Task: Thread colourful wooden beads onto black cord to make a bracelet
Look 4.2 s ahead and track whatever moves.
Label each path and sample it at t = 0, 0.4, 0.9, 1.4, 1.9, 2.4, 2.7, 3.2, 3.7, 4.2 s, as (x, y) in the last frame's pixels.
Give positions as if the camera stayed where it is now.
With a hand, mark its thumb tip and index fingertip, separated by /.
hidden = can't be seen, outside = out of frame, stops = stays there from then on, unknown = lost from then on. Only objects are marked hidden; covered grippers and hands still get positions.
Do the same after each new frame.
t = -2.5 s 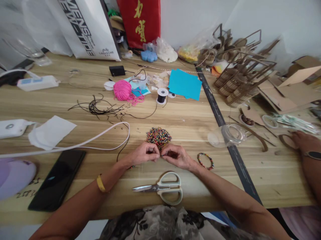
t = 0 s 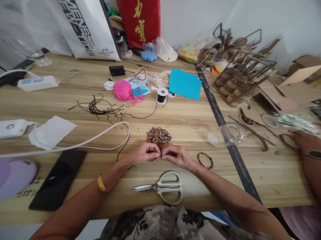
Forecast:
right hand: (163, 158)/(162, 158) (162, 159)/(161, 159) (162, 158)/(162, 159) (164, 158)/(164, 158) (163, 158)/(162, 159) (166, 153)/(166, 154) (174, 143)/(174, 149) (172, 144)/(171, 144) (168, 149)/(167, 151) (167, 150)/(165, 150)

